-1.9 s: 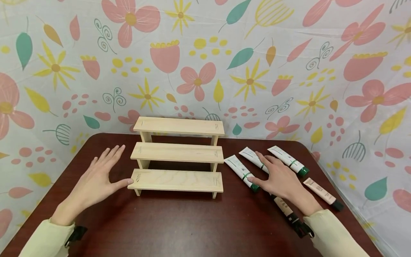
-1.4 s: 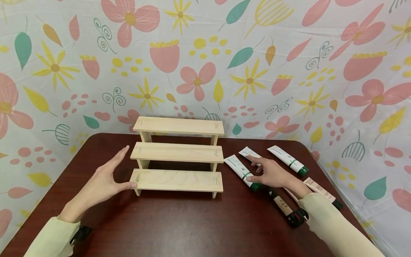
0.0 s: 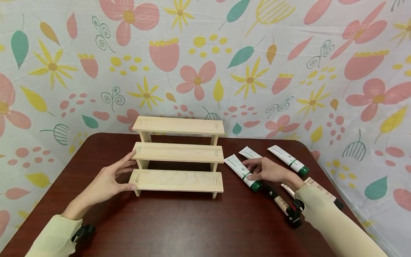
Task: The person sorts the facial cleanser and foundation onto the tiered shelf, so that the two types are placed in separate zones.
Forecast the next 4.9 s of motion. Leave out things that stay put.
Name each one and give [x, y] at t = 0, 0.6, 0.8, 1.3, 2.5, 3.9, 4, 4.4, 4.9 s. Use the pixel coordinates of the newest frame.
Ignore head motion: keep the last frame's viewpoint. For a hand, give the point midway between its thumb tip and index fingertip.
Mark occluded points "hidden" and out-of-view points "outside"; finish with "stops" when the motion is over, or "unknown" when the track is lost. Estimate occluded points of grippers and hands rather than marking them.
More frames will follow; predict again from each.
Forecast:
white cleanser tube with green cap: [243, 172] [243, 172] [243, 172] [241, 172] [242, 163] [245, 145] [244, 144] [237, 137] [224, 127]
right hand: [252, 170] [252, 171] [253, 171] [251, 173] [252, 168] [252, 153] [251, 151] [243, 145] [229, 136]

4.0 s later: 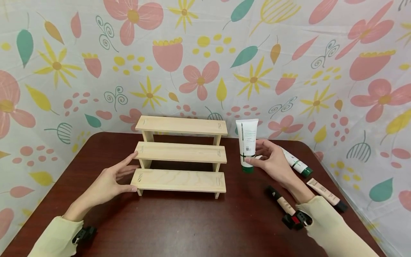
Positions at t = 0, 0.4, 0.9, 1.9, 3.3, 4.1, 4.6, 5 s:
white cleanser tube with green cap: [247, 144] [240, 137] [227, 127] [193, 105] [163, 100] [157, 100] stops
right hand: [254, 152] [246, 146] [232, 136] [197, 115] [169, 108] [164, 108] [167, 108] [181, 114]

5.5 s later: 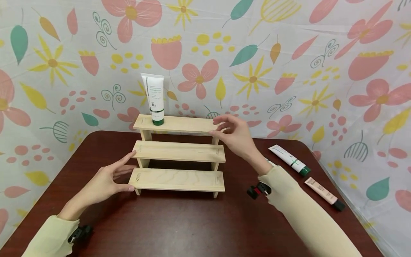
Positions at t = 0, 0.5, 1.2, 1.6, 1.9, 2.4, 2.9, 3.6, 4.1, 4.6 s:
right hand: [218, 127] [252, 143] [269, 159] [272, 159] [272, 159] [271, 160] [271, 160] [270, 161] [267, 161] [264, 164]

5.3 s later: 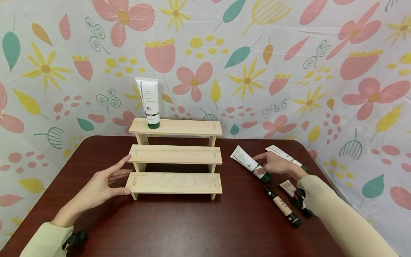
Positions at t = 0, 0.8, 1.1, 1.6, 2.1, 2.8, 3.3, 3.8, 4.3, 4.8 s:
white cleanser tube with green cap: [250, 163] [250, 145] [249, 138] [236, 128] [219, 115] [193, 104] [183, 103] [182, 102] stops
right hand: [259, 166] [259, 151] [258, 144] [243, 133] [225, 121] [198, 112] [189, 109] [188, 109] stops

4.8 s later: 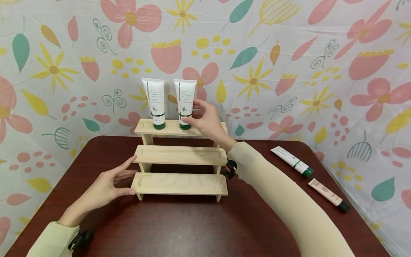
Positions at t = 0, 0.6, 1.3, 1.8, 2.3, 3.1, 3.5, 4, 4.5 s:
right hand: [191, 110] [190, 110] [191, 111] [218, 114] [248, 124] [291, 143] [303, 151] [304, 157] [303, 161]

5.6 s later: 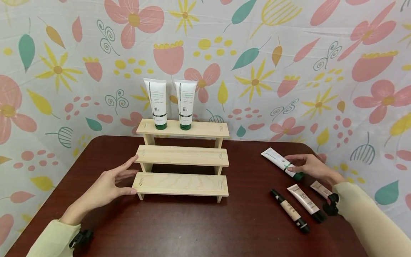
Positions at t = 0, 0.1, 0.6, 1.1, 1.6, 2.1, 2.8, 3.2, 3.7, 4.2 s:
white cleanser tube with green cap: [283, 163] [282, 164] [279, 163] [277, 163] [274, 164] [274, 164] [268, 152] [264, 151] [262, 151] [260, 148]
right hand: [294, 163] [294, 163] [291, 162] [289, 163] [285, 164] [284, 167] [279, 157] [275, 156] [268, 157] [265, 155]

